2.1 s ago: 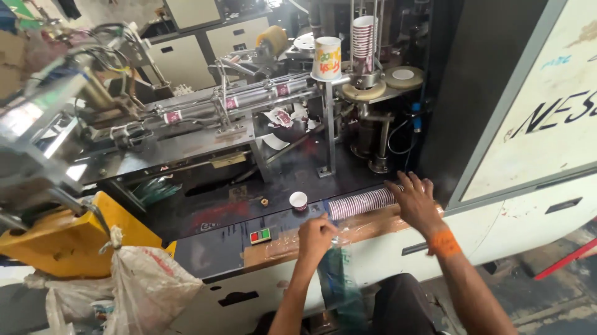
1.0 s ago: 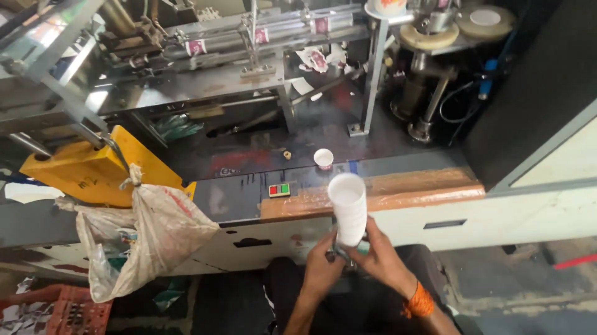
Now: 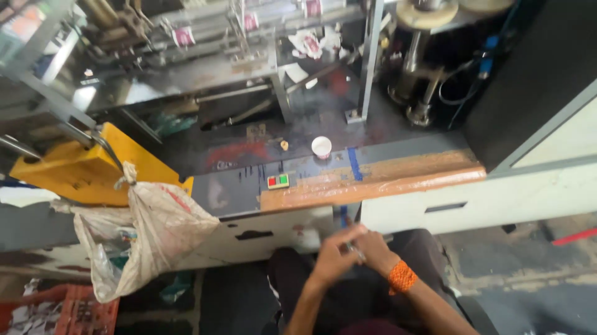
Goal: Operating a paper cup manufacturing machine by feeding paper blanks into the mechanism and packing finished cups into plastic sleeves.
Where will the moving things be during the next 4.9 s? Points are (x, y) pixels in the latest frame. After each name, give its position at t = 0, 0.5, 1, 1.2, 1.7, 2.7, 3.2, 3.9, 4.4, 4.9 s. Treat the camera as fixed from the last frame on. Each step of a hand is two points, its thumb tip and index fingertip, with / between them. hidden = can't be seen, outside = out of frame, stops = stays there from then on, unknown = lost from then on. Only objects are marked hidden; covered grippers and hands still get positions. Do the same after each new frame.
long stack of printed paper cups: (349, 240) (366, 241) (364, 239) (372, 241) (352, 230) (381, 230) (470, 207) hidden hidden hidden
clear plastic sleeve with green print: (349, 244) (370, 232) (366, 231) (371, 235) (352, 226) (380, 224) (470, 207) hidden hidden hidden
single small paper cup: (321, 147) (321, 147) (321, 147) (321, 147) (321, 147) (321, 147) (321, 147) (328, 150) (319, 157) (312, 157)
left hand: (355, 250)/(360, 228) (369, 244)/(367, 217) (370, 249)/(371, 238) (360, 225)/(362, 217) (347, 198)/(352, 195) (367, 202)/(370, 197) (361, 160)/(356, 145) (336, 156)/(331, 151) (329, 159)/(322, 156) (322, 161)/(306, 145)
right hand: (350, 250)/(344, 237) (360, 226)/(366, 223) (374, 199)/(374, 179) (359, 198)/(353, 192) (363, 213)/(355, 205) (382, 201)/(381, 194) (586, 177)/(576, 168) outside outside unknown

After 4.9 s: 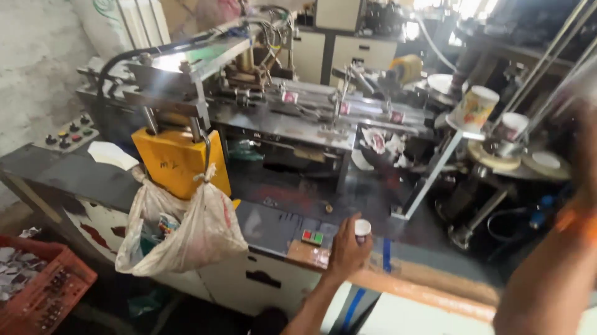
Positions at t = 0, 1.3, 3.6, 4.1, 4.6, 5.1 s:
stack of white curved paper blanks: (112, 154) (112, 154) (112, 154) (140, 154) (94, 168) (87, 80)
left hand: (369, 236)/(360, 217) (373, 243)/(366, 235) (55, 282)/(56, 286) (136, 159)/(131, 151) (100, 179)/(90, 186) (87, 101)/(97, 95)

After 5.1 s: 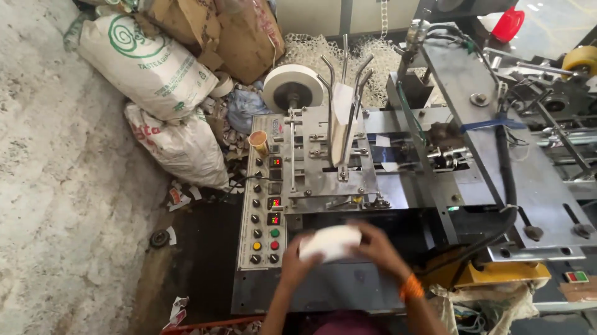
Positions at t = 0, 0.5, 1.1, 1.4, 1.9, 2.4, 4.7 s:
stack of white curved paper blanks: (330, 242) (353, 174) (359, 174) (380, 73) (348, 90) (350, 90) hidden
left hand: (324, 256)/(313, 237) (344, 185)/(326, 162) (349, 184)/(329, 161) (355, 102)/(332, 77) (347, 100)/(336, 126) (334, 106)/(337, 129) outside
right hand: (348, 247)/(346, 226) (368, 188)/(378, 162) (372, 181)/(388, 152) (395, 83)/(409, 36) (346, 77)/(350, 71) (387, 135)/(374, 133) outside

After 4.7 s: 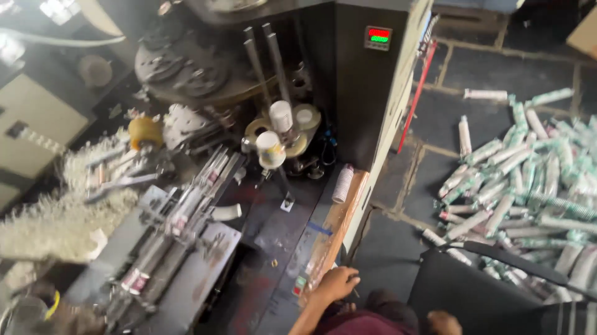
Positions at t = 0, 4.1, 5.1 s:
right hand: (429, 317)/(428, 318) (389, 35)/(378, 33) (403, 34)/(389, 30)

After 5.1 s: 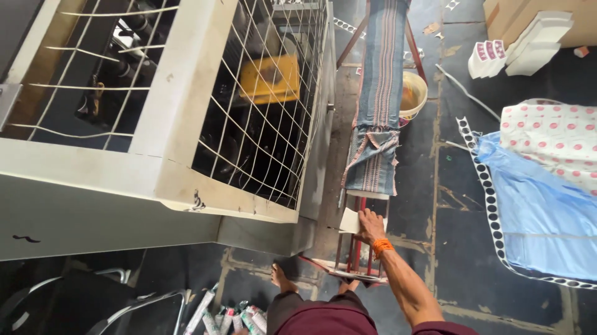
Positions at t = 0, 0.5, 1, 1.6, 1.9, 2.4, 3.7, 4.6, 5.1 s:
stack of maroon-printed paper blanks: (359, 221) (314, 252) (276, 273) (283, 275) (259, 297) outside outside outside outside
blue striped cloth: (377, 130) (377, 130) (373, 123) (374, 128) (355, 136) hidden hidden hidden hidden
left hand: (253, 309)/(253, 306) (326, 267)/(313, 240) (290, 284)/(265, 265) (300, 289)/(272, 264) (272, 308)/(256, 282) outside outside outside outside
right hand: (357, 237)/(360, 213) (327, 247)/(316, 235) (369, 154)/(375, 151) (359, 260)/(357, 248) (324, 248)/(326, 238) outside/(165, 315) outside outside outside

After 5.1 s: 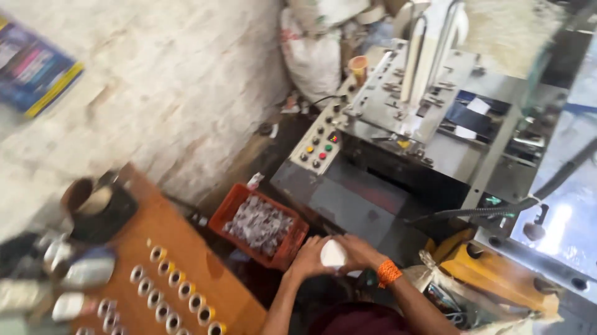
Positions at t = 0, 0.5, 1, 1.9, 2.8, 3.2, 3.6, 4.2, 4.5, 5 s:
stack of maroon-printed paper blanks: (333, 253) (347, 204) (346, 212) (347, 206) (344, 208) (344, 208) (344, 208) (344, 208) (343, 208) (333, 197)
thin bundle of paper blanks: hidden hidden hidden hidden (336, 97) (343, 118) (332, 168) (347, 172) (334, 168) (334, 168)
left hand: (334, 273)/(329, 235) (335, 216)/(349, 187) (332, 219)/(339, 190) (335, 208)/(343, 197) (349, 111)/(357, 99) (350, 138)/(354, 133) (346, 189)/(345, 185) (345, 190)/(347, 182) (332, 212)/(342, 201) (336, 168)/(344, 155)
right hand: (337, 274)/(332, 237) (348, 222)/(361, 196) (347, 228)/(371, 214) (351, 217)/(356, 201) (367, 128)/(370, 109) (374, 147)/(373, 139) (356, 192)/(359, 188) (364, 200)/(377, 199) (351, 226)/(357, 209) (355, 178)/(361, 159)

